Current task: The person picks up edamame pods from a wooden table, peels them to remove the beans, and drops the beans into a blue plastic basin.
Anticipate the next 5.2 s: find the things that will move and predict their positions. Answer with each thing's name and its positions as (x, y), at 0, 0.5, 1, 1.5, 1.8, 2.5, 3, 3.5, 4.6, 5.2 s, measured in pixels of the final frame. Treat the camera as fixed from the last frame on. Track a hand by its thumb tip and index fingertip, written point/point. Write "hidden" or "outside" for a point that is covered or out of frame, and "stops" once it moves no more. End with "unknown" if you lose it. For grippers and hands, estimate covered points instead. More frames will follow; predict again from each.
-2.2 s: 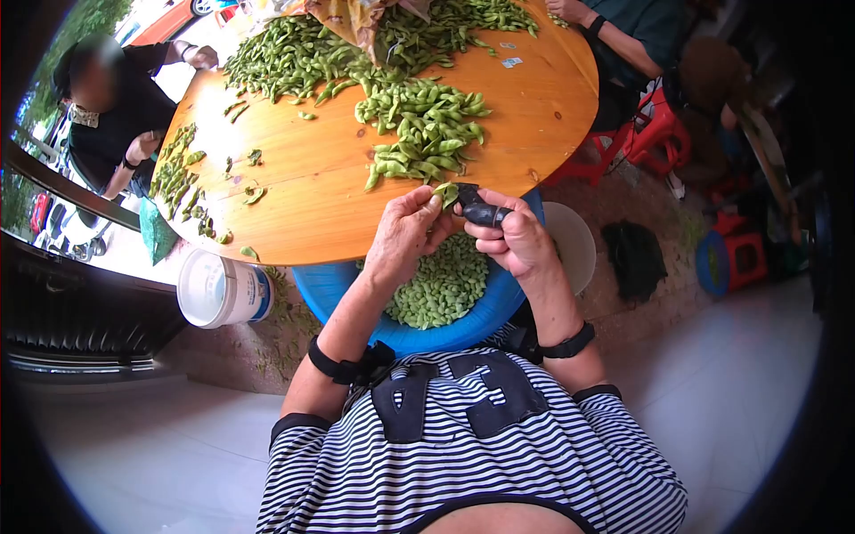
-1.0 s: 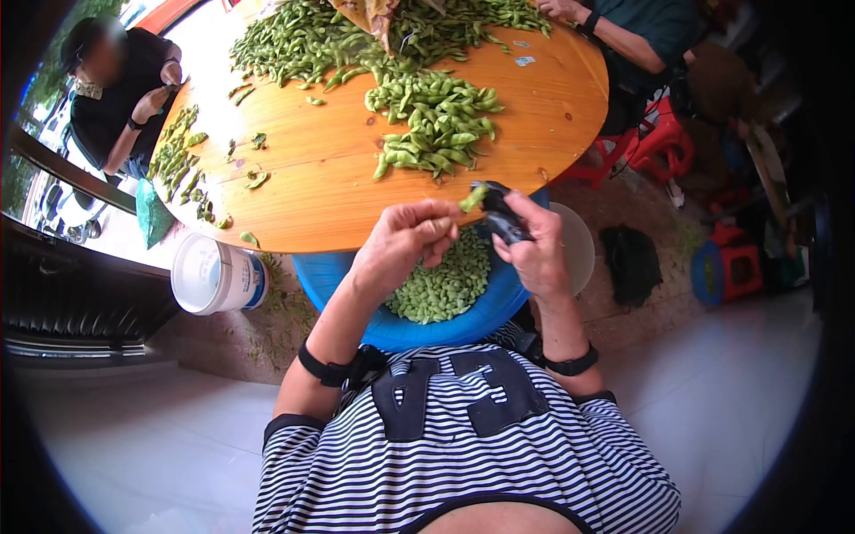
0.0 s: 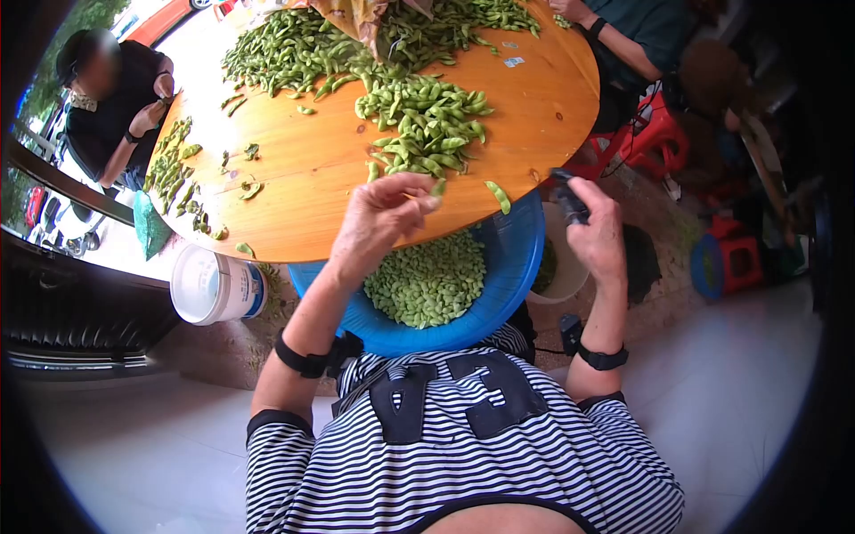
green edamame pod: (438, 188) (466, 208) (454, 207) (445, 199) (440, 209) (437, 207) (438, 209) (580, 168) hidden hidden
green edamame pod: (373, 172) (373, 172) (373, 172) (373, 172) (373, 172) (373, 172) (373, 172) (373, 172) (441, 217) (442, 216)
left hand: (435, 198)/(434, 192) (463, 224)/(462, 226) (445, 215)/(446, 217) (449, 212)/(444, 211) (430, 197)/(439, 220) (430, 206)/(446, 207) (433, 216)/(447, 206) (405, 222)/(399, 211) (439, 227)/(434, 224) (439, 217)/(445, 231)
right hand: (573, 212)/(562, 181) (503, 243)/(473, 220) (495, 237)/(461, 209) (474, 233)/(449, 204) (483, 228)/(458, 209) (466, 235)/(455, 208) (474, 237)/(452, 217) (583, 186)/(587, 170) (479, 244)/(446, 214) (475, 243)/(454, 212)

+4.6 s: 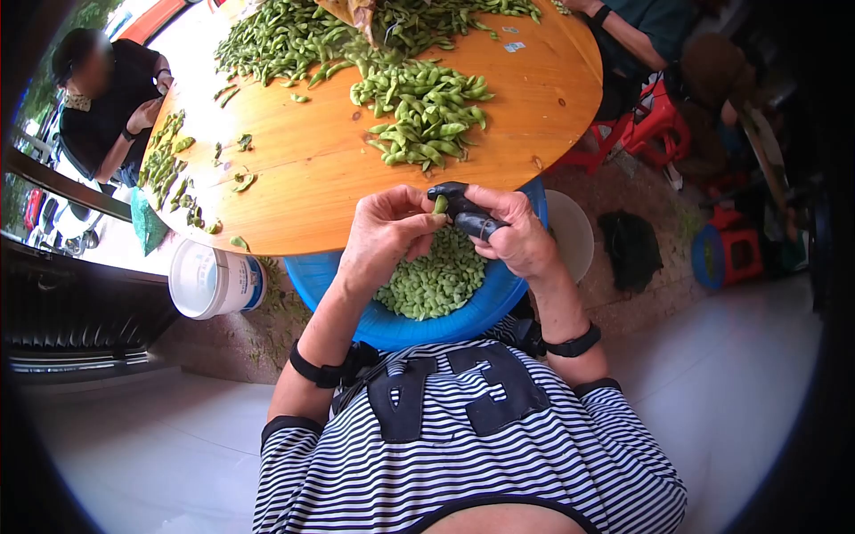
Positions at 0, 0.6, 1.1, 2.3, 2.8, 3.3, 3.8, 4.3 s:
green edamame pod: hidden hidden hidden (445, 179) (454, 182) (455, 185) (457, 187) (462, 195)
left hand: (438, 217)/(433, 214) (438, 206)/(445, 220) (423, 200)/(437, 189) (439, 190)/(439, 196) (442, 195)/(443, 195) (443, 194)/(447, 200) (445, 201)/(440, 204) (447, 207)/(445, 211)
right hand: (480, 234)/(445, 202) (475, 233)/(454, 201) (463, 230)/(450, 194) (480, 215)/(451, 198) (489, 211)/(457, 189) (494, 220)/(468, 196) (493, 221)/(466, 193) (499, 221)/(470, 195)

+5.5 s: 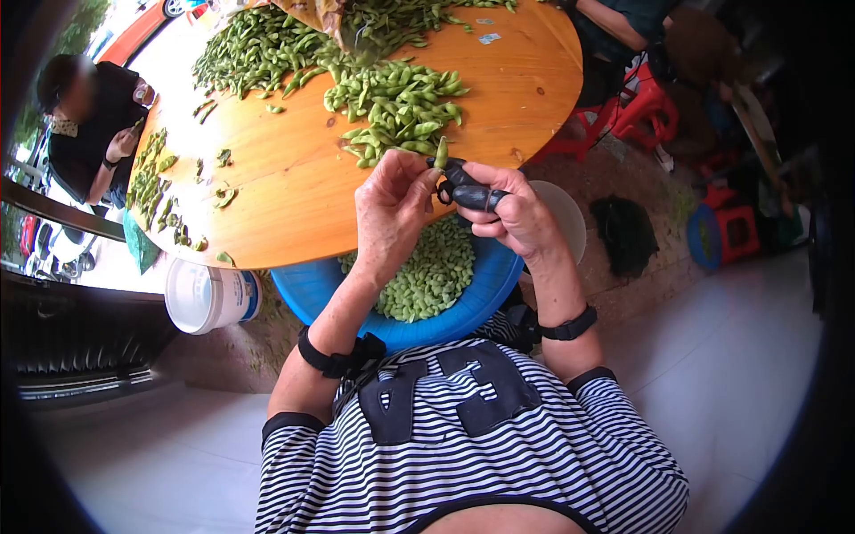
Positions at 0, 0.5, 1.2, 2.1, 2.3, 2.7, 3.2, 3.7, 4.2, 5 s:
green edamame pod: (441, 155) (441, 157) (431, 155) (443, 199) (443, 196) (440, 200) (434, 217) (423, 222) (428, 207) hidden
left hand: (436, 171)/(427, 173) (431, 172)/(426, 159) (429, 169)/(435, 161) (442, 203)/(440, 209) (447, 206)/(446, 214) (442, 210)/(447, 222) (428, 207)/(439, 228) (413, 206)/(434, 215) (424, 219)/(437, 208) (390, 156)/(397, 139)
right hand: (480, 201)/(450, 188) (481, 199)/(452, 183) (476, 197)/(443, 178) (468, 191)/(441, 167) (472, 195)/(443, 170) (469, 200)/(435, 164) (467, 202)/(432, 178) (450, 219)/(437, 187) (456, 201)/(438, 176) (550, 151)/(541, 124)

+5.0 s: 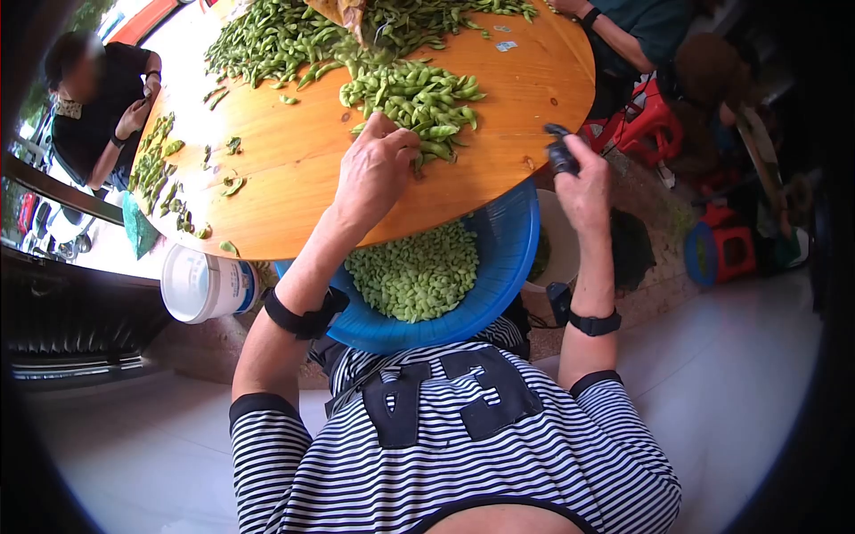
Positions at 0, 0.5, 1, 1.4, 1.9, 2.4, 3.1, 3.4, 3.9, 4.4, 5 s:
green edamame pod: (415, 159) (446, 161) (452, 176) (452, 175) (453, 183) (457, 200) (448, 192) (439, 193) (436, 176) (441, 176) (452, 180)
left hand: (405, 155)/(413, 138) (439, 171)/(439, 177) (442, 182)/(441, 189) (439, 178)/(448, 190) (450, 192)/(451, 190) (446, 206)/(448, 206) (449, 197)/(443, 217) (435, 182)/(447, 202) (438, 183)/(448, 181) (433, 174)/(444, 175) (441, 194)/(449, 187)
right hand: (562, 161)/(555, 135) (479, 196)/(453, 180) (494, 205)/(461, 176) (486, 210)/(457, 183) (491, 216)/(467, 183) (488, 220)/(465, 195) (493, 217)/(466, 193) (476, 219)/(451, 192) (466, 214)/(457, 180) (470, 203)/(466, 176) (501, 210)/(483, 187)

